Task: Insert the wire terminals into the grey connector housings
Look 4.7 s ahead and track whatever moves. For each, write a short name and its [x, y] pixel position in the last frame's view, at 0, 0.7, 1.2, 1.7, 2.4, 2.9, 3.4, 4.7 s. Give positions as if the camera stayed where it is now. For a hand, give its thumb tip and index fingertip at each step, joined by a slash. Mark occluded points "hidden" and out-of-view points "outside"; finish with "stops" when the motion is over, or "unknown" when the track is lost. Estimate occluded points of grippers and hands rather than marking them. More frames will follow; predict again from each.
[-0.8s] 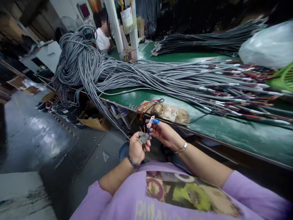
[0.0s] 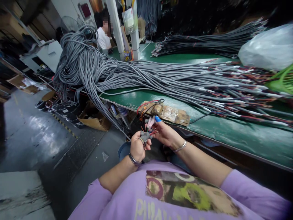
left hand: [148, 133]/[147, 137] [154, 141]/[152, 145] [149, 135]/[148, 140] [151, 137]/[148, 142] [150, 137]/[148, 142] [148, 136]/[147, 142] [150, 134]/[148, 136] [148, 132]/[147, 136]
right hand: [154, 117]/[149, 122] [151, 135]/[153, 137] [151, 120]/[148, 127] [148, 135]/[151, 135] [149, 134]/[150, 135] [150, 135]/[152, 136] [152, 117]/[149, 123] [153, 118]/[151, 124]

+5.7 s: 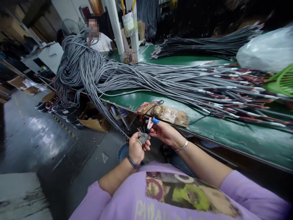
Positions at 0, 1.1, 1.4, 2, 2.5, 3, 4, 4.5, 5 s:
grey cable with coloured wire ends: [142, 134] [143, 136] [148, 139] [145, 138] [145, 139] [141, 138] [145, 133] stops
left hand: [146, 135]/[145, 137] [147, 135]/[146, 139] [154, 140]/[152, 145] [150, 137]/[149, 140] [150, 139]/[149, 142] [145, 136]/[145, 139] [150, 134]/[149, 137] stops
right hand: [153, 119]/[149, 123] [153, 122]/[149, 131] [150, 136]/[153, 138] [154, 136]/[153, 136] [148, 135]/[151, 137] [146, 136]/[152, 139] [153, 118]/[150, 123] stops

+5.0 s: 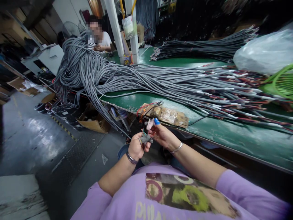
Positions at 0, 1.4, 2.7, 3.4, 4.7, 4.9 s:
right hand: [154, 118]/[150, 125] [156, 117]/[150, 124] [155, 118]/[148, 127] [150, 133]/[154, 135] [153, 118]/[151, 123] [155, 118]/[149, 125]

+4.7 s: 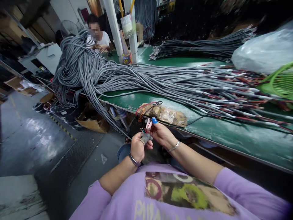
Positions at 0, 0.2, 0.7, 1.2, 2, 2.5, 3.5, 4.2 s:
grey cable with coloured wire ends: [145, 135] [144, 135] [145, 139] [139, 136] [143, 134] [141, 136] [144, 134] [144, 135]
left hand: [149, 134]/[149, 138] [147, 134]/[148, 138] [149, 139]/[148, 142] [142, 136]/[144, 139] [146, 133]/[146, 137] [144, 136]/[144, 139] stops
right hand: [152, 117]/[150, 122] [155, 117]/[148, 124] [149, 137]/[150, 138] [150, 133]/[153, 137] [153, 117]/[149, 122] [156, 118]/[149, 125] [154, 118]/[148, 124] [155, 117]/[148, 122]

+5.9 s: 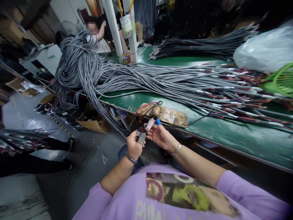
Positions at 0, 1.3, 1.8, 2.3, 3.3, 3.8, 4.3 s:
bunch of grey cables: hidden hidden hidden hidden hidden [162, 93] [157, 96]
right hand: [156, 120]/[149, 126] [187, 111]/[183, 111] [189, 111]/[183, 110] [189, 110]/[185, 109] [188, 109]/[181, 109] stops

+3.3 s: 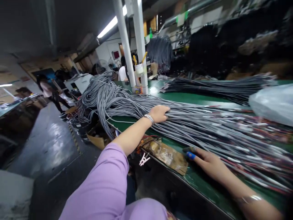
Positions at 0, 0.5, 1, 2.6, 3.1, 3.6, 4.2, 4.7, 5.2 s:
bunch of grey cables: hidden [163, 128] [159, 129] [135, 144] [132, 140] [115, 166] [116, 187] [128, 189] [124, 168]
left hand: [166, 116]/[167, 114] [154, 124]/[158, 118] [150, 128]/[153, 124] [131, 145]/[132, 140] [126, 144]/[126, 140] [106, 164]/[109, 160] [104, 202]/[115, 182] [122, 218]/[138, 197] [133, 176]/[136, 173]

